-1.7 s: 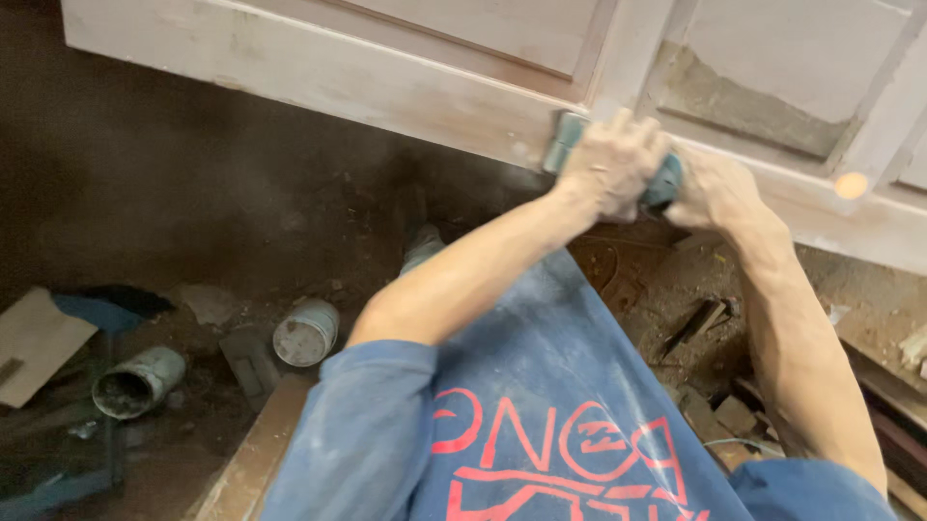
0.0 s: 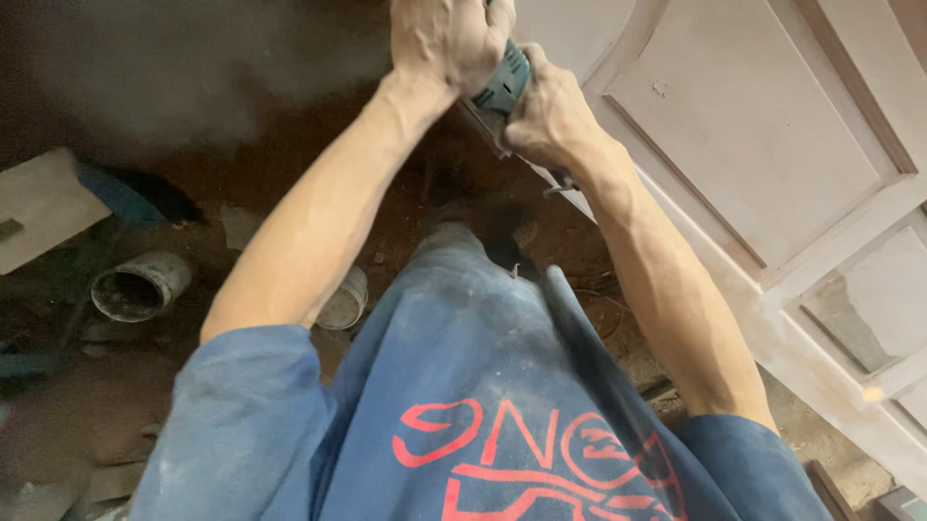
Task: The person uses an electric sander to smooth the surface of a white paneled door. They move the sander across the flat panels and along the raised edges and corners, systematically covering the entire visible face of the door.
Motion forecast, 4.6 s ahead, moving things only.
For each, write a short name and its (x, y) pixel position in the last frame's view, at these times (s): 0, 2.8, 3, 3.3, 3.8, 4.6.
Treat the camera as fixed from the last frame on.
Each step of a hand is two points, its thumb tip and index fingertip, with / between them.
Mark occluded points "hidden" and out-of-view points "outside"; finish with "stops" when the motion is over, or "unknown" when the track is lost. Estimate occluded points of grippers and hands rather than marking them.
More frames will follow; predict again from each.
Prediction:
teal corded electric sander: (495, 81) (570, 89) (570, 134) (595, 229) (661, 335) (524, 261)
right hand: (509, 129)/(519, 55) (578, 121)/(586, 79) (577, 161)/(586, 118) (613, 279)/(633, 230) (642, 374)/(676, 345) (509, 310)/(550, 255)

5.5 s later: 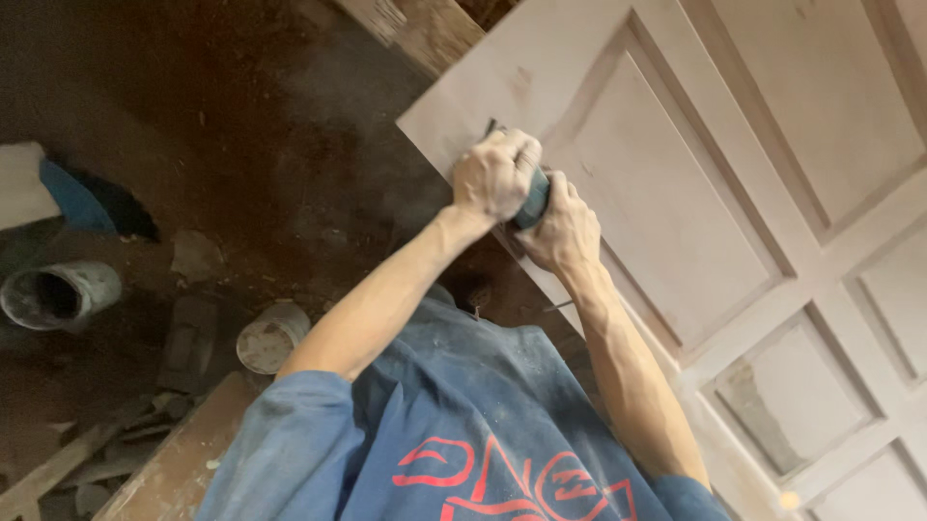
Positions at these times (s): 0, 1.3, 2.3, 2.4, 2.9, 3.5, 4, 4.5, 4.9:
teal corded electric sander: (524, 191) (431, 93) outside outside (413, 127) outside outside outside outside
left hand: (533, 138)/(531, 148) (383, 59)/(387, 50) unknown
right hand: (518, 216)/(547, 181) (447, 143)/(469, 89) (536, 6)/outside (516, 23)/outside (434, 164)/(448, 101) outside outside outside outside

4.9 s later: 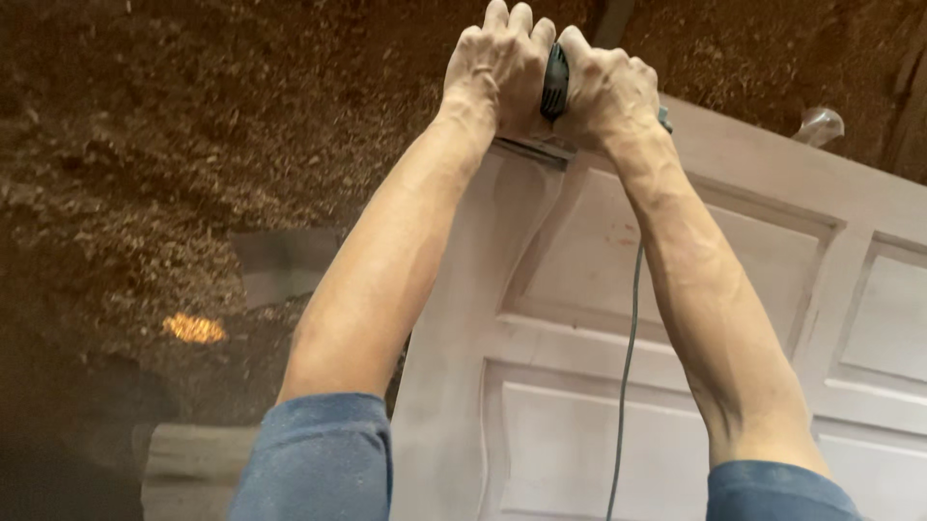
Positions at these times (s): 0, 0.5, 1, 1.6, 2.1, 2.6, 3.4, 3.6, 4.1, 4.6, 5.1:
teal corded electric sander: (553, 87) (553, 78) (500, 205) (483, 279) (502, 300) (470, 446) (500, 277) (513, 291) (506, 337) (512, 358) (510, 347)
left hand: (544, 109)/(528, 34) (549, 112)/(529, 27) (499, 229)/(479, 157) (497, 308)/(457, 242) (488, 315)/(480, 256) (450, 452)/(450, 415) (500, 295)/(463, 249) (509, 301)/(470, 266) (517, 352)/(470, 330) (525, 392)/(478, 358) (513, 372)/(474, 341)
right hand: (559, 108)/(572, 56) (557, 101)/(570, 53) (504, 223)/(514, 168) (498, 290)/(501, 247) (517, 316)/(518, 275) (487, 463)/(485, 414) (522, 287)/(509, 241) (533, 305)/(509, 250) (518, 303)/(496, 288) (522, 313)/(497, 304) (521, 307)/(505, 290)

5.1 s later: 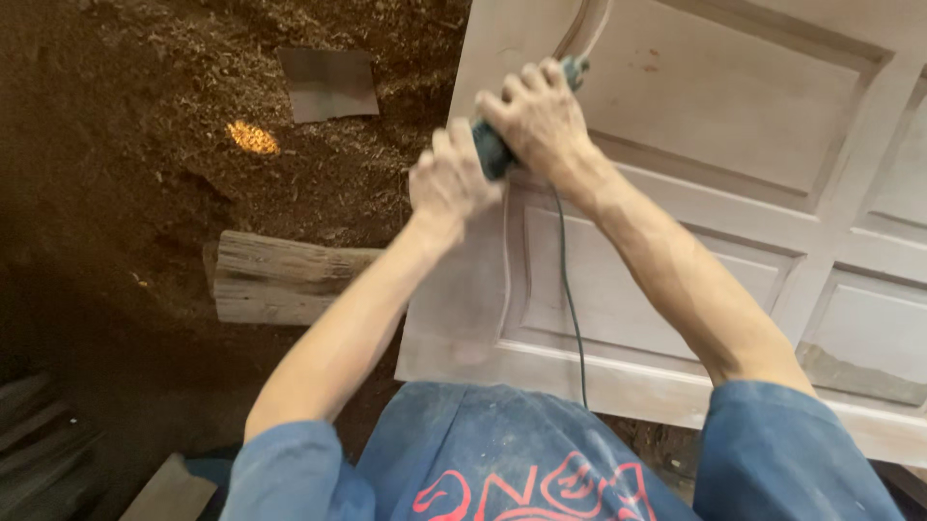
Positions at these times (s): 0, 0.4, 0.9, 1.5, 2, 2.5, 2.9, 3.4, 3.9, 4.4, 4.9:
teal corded electric sander: (492, 149) (490, 169) (504, 10) outside outside outside outside outside outside (477, 158) (479, 318)
left hand: (494, 166)/(459, 132) (484, 191)/(459, 141) (474, 34)/outside outside outside outside outside outside outside (449, 182)/(462, 121) (454, 333)/(470, 290)
right hand: (504, 119)/(489, 100) (510, 151)/(489, 117) (496, 54)/outside outside outside outside outside outside outside (489, 186)/(500, 142) (495, 340)/(494, 297)

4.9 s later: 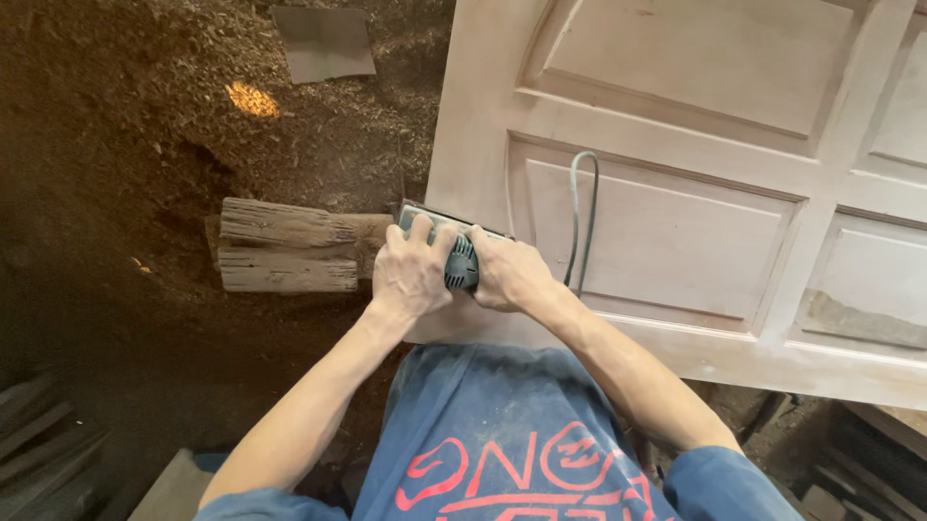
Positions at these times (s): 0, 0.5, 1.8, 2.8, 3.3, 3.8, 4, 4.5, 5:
teal corded electric sander: (458, 258) (476, 89) (568, 55) (565, 66) (700, 104) (757, 115) (744, 116) (640, 102) (610, 91)
left hand: (433, 275)/(447, 226) (454, 112)/(456, 50) (561, 104)/(547, 43) (605, 386)/(657, 358) (640, 379)/(685, 355) (711, 279)/(733, 255) (747, 146)/(760, 125) (650, 68)/(628, 67) (615, 55)/(590, 62)
right hand: (476, 281)/(473, 236) (491, 108)/(498, 65) (576, 92)/(597, 46) (569, 100)/(606, 61) (701, 136)/(737, 101) (768, 149)/(790, 102) (745, 148)/(770, 102) (632, 122)/(651, 76) (616, 119)/(620, 68)

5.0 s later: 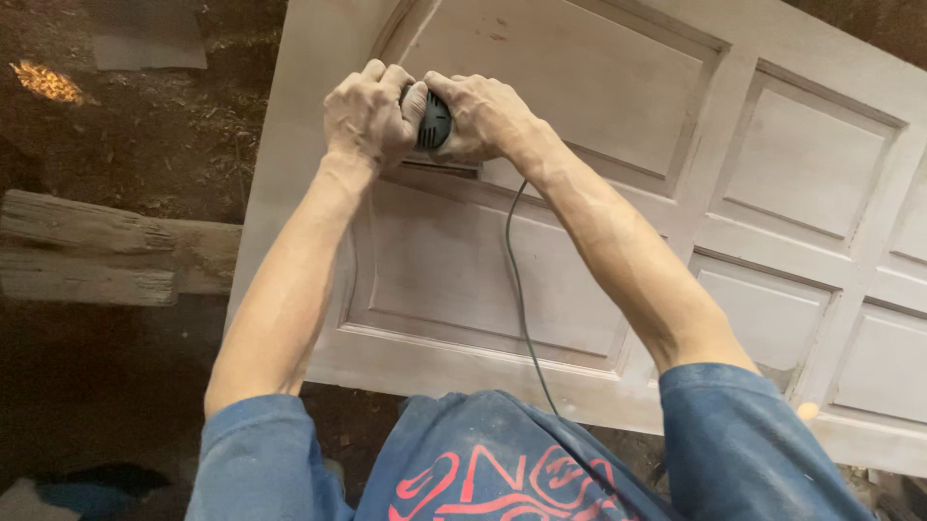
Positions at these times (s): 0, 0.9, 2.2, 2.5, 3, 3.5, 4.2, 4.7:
teal corded electric sander: (430, 123) (665, 163) (639, 161) (720, 182) (701, 183) (515, 163) (382, 145) (582, 168)
left hand: (425, 87)/(408, 91) (669, 139)/(640, 132) (645, 133)/(620, 130) (726, 160)/(698, 152) (723, 163)/(694, 151) (520, 123)/(504, 123) (358, 98)/(350, 108) (575, 133)/(555, 133)
right hand: (438, 152)/(438, 99) (682, 175)/(663, 144) (651, 165)/(643, 134) (725, 194)/(718, 159) (700, 212)/(713, 168) (517, 194)/(531, 140) (407, 173)/(386, 115) (596, 190)/(579, 137)

